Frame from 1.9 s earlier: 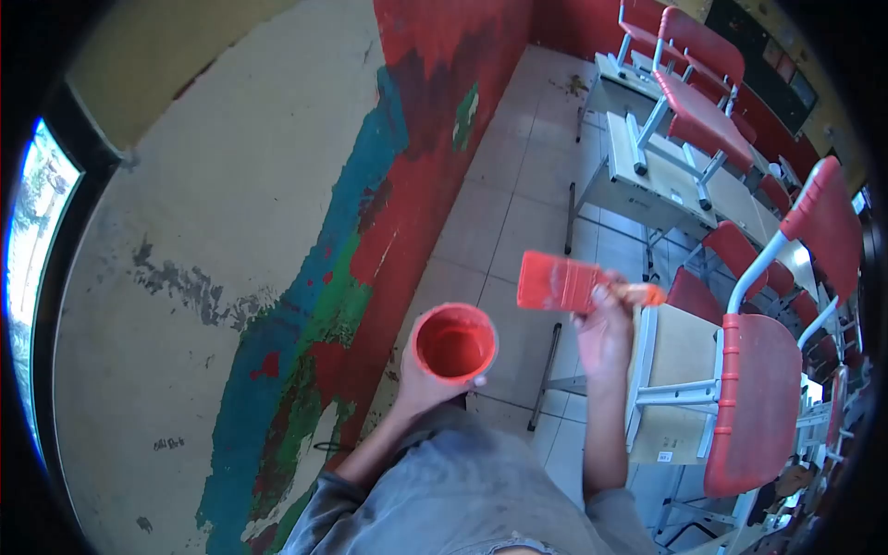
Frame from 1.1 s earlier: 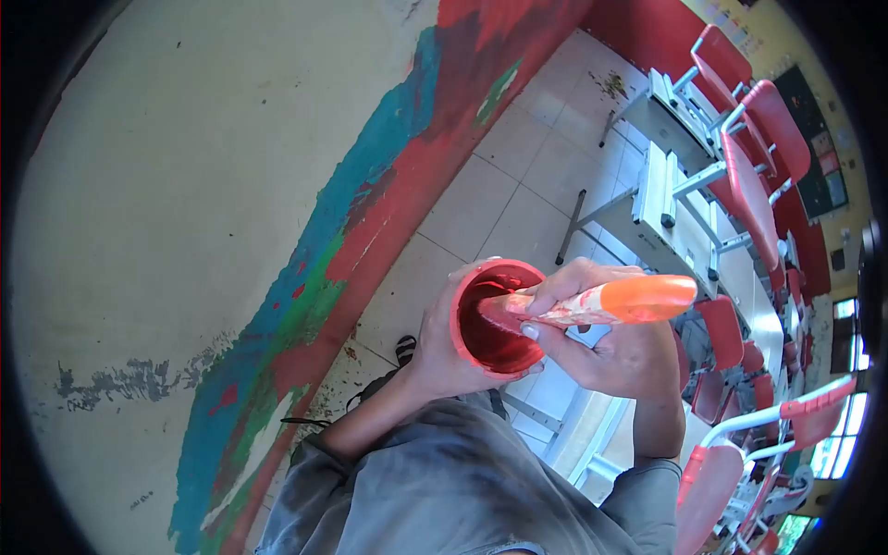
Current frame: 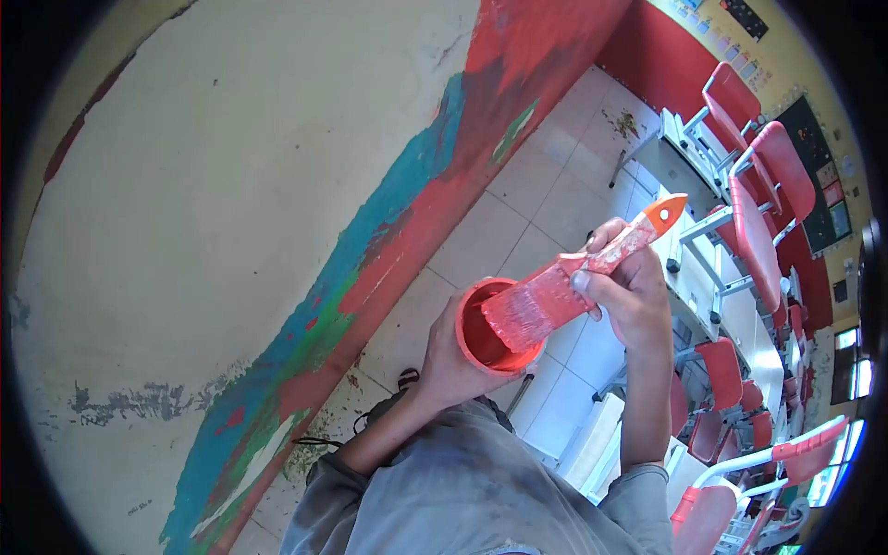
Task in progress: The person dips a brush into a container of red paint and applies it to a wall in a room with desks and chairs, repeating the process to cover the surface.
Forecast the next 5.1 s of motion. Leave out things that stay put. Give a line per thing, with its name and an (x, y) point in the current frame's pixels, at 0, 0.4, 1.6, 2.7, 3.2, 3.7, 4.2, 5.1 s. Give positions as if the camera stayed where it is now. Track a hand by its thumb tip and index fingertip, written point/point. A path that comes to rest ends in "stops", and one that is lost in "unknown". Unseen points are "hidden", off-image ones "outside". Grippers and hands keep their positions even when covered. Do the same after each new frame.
red paint cup: (498, 329) (493, 284) (470, 82) (439, 135) (437, 137) (438, 136) (432, 138) (406, 163)
paintbrush with orange handle: (580, 277) (561, 248) (553, 7) outside outside outside (535, 8) (541, 29)
left hand: (530, 368)/(497, 288) (527, 322)/(490, 246) (515, 114)/(463, 68) (481, 167)/(443, 120) (478, 167)/(438, 120) (476, 169)/(441, 121) (468, 170)/(425, 114) (437, 213)/(405, 139)
right hand: (580, 278)/(595, 254) (584, 239)/(586, 223) (558, 22)/(567, 14) (540, 8)/(550, 8) (539, 7)/(551, 4) (535, 4)/(546, 1) (536, 16)/(548, 14) (547, 32)/(552, 34)

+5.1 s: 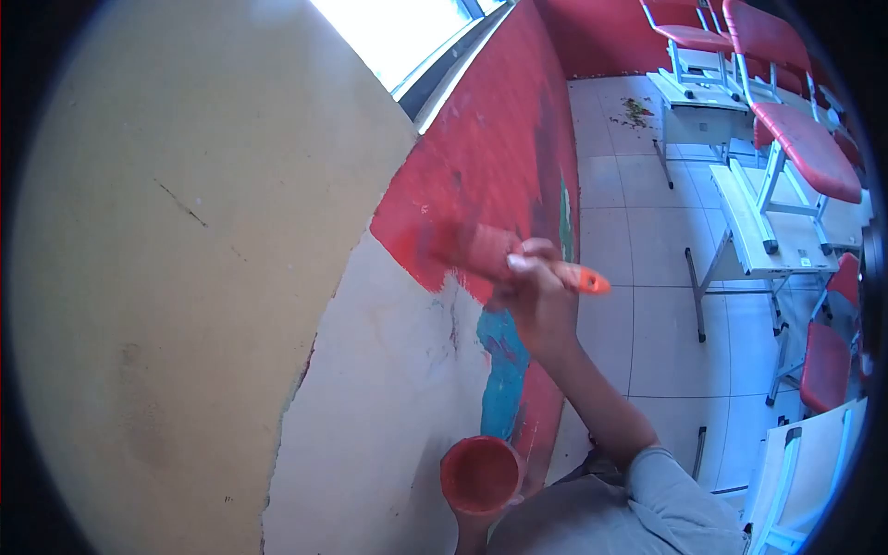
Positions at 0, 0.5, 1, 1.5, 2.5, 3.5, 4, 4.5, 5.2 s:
red paint cup: (481, 475) (490, 466) (492, 458) (488, 464) (479, 459) hidden hidden hidden hidden
paintbrush with orange handle: (511, 259) (508, 207) (509, 229) (514, 219) (521, 269) (511, 307) (524, 291) (523, 293) (543, 329)
left hand: (524, 502)/(470, 450) (533, 494)/(482, 439) (536, 486)/(484, 428) (531, 490)/(480, 432) (530, 484)/(474, 432) unknown
right hand: (518, 262)/(525, 250) (509, 211)/(511, 197) (513, 227)/(513, 219) (511, 213)/(508, 205) (507, 266)/(505, 257) (513, 302)/(510, 298) (521, 289)/(515, 285) (519, 285)/(513, 284) (538, 323)/(536, 317)

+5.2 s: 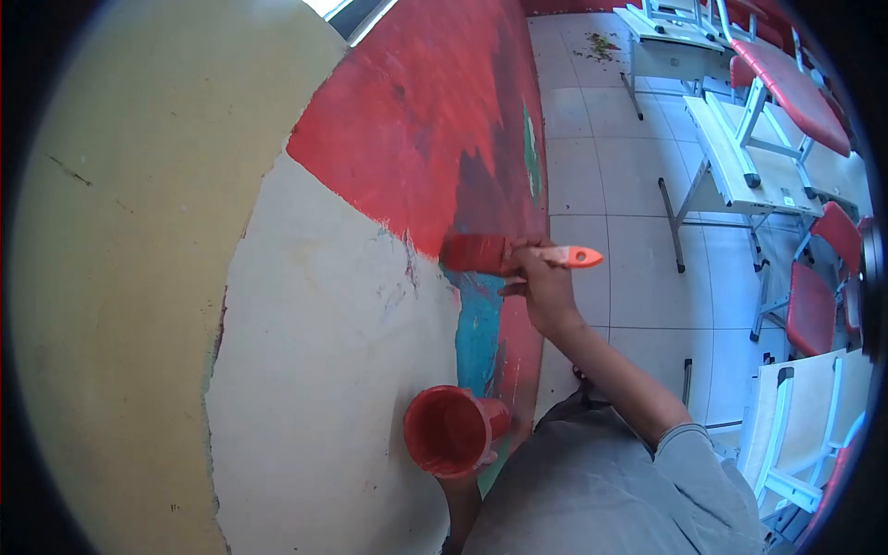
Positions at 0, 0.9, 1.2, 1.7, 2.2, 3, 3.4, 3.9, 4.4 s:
red paint cup: hidden hidden hidden hidden hidden hidden hidden (477, 417) (482, 444)
paintbrush with orange handle: (516, 255) (539, 275) (517, 201) (523, 181) (527, 236) (535, 292) (543, 279) (572, 272) (467, 199)
right hand: (510, 248)/(506, 242) (527, 266)/(529, 263) (511, 195)/(509, 195) (519, 174)/(518, 173) (524, 237)/(524, 236) (526, 290)/(529, 287) (538, 280)/(541, 279) (572, 276)/(579, 245) (504, 205)/(503, 172)

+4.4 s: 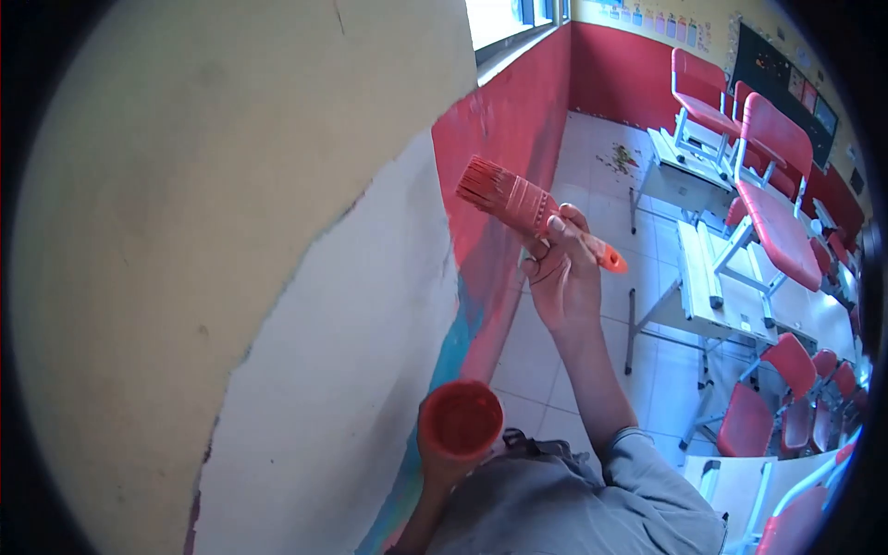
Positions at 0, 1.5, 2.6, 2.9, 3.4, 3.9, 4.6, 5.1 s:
red paint cup: (462, 420) (435, 419) (441, 421) (446, 421) (449, 422) (451, 422) (456, 405) (443, 421)
paintbrush with orange handle: (538, 214) (488, 195) (488, 216) (480, 205) (484, 227) (493, 266) (508, 326) (506, 330)
left hand: (497, 440)/(452, 392) (472, 437)/(432, 397) (481, 440)/(433, 393) (482, 450)/(438, 397) (492, 452)/(443, 395) (499, 454)/(453, 392) (503, 430)/(440, 382) (491, 442)/(426, 399)
right hand: (560, 224)/(564, 206) (505, 210)/(511, 196) (493, 226)/(500, 217) (490, 223)/(498, 211) (495, 240)/(495, 231) (501, 274)/(500, 267) (507, 328)/(507, 320) (506, 328)/(504, 322)

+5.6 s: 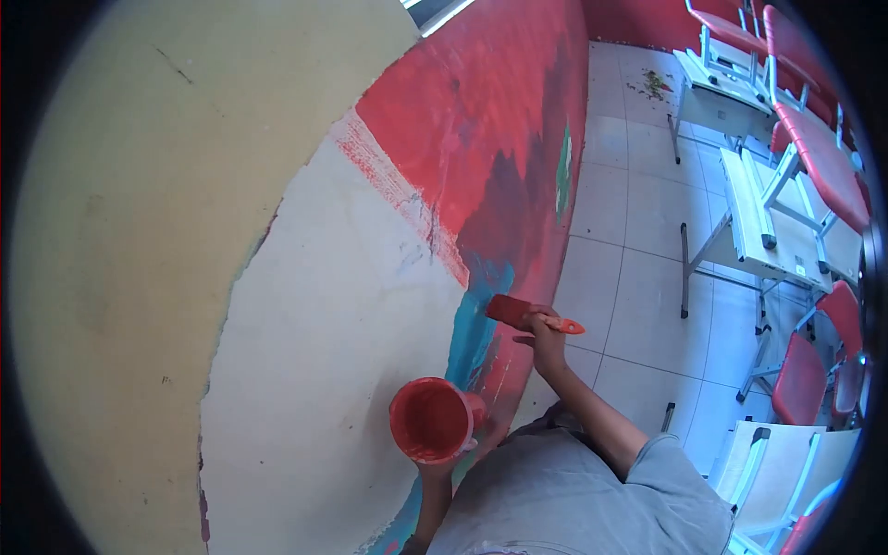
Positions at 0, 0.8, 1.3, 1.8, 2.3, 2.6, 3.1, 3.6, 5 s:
red paint cup: (433, 419) (429, 426) (435, 423) (435, 417) (441, 408) (441, 398) (447, 387) stops
paintbrush with orange handle: (531, 318) (516, 248) (505, 234) (517, 267) (532, 275) (487, 217) (521, 272) (470, 149) (461, 193)
left hand: (483, 443)/(422, 393) (470, 449)/(418, 405) (474, 443)/(421, 393) (476, 437)/(424, 385) (481, 428)/(428, 375) (483, 425)/(429, 369) (487, 412)/(435, 360) (492, 406)/(441, 354) (487, 418)/(435, 360)
right hand: (529, 314)/(529, 307) (520, 254)/(520, 246) (509, 241)/(509, 233) (515, 274)/(514, 267) (520, 276)/(520, 269) (474, 217)/(471, 206) (512, 271)/(512, 263) (462, 155)/(463, 144) (460, 186)/(467, 171)

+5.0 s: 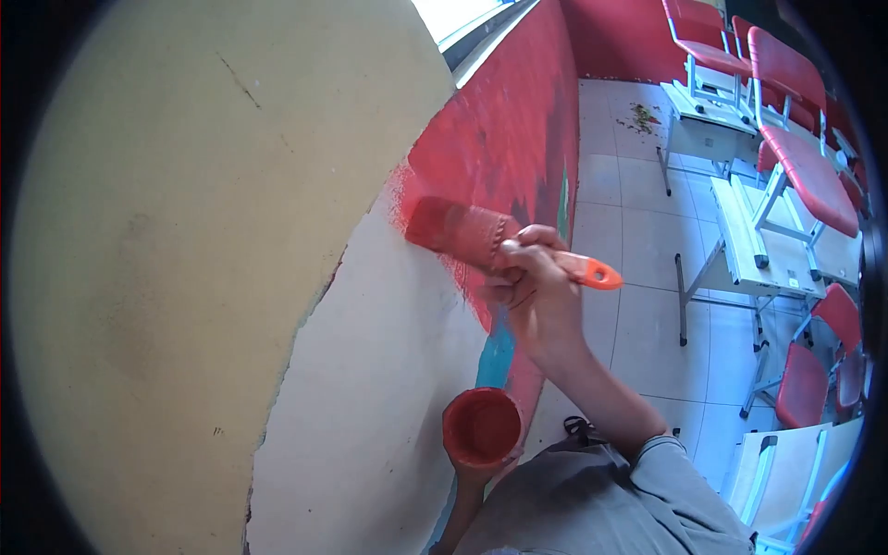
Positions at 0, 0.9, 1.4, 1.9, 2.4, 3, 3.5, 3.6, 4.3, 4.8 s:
red paint cup: (481, 427) (471, 484) (520, 521) outside outside (716, 539) (720, 535) (718, 535) (713, 530) (709, 510)
paintbrush with orange handle: (511, 246) (627, 435) (645, 442) (697, 436) (715, 423) (809, 485) (751, 521) (746, 521) (734, 517) (770, 506)
left hand: (520, 453)/(467, 402) (509, 509)/(461, 460) (556, 531)/(509, 504) outside/(619, 546) outside (744, 528)/(702, 532) (748, 526)/(707, 525) (746, 526)/(705, 524) (742, 521)/(701, 519) (738, 506)/(694, 498)
right hand: (510, 239)/(516, 226) (624, 433)/(628, 424) (644, 442)/(646, 433) (700, 428)/(694, 431) (719, 422)/(719, 408) (804, 489)/(817, 474) (746, 532)/(746, 537) (744, 530)/(744, 536) (735, 525)/(738, 526) (759, 522)/(759, 526)

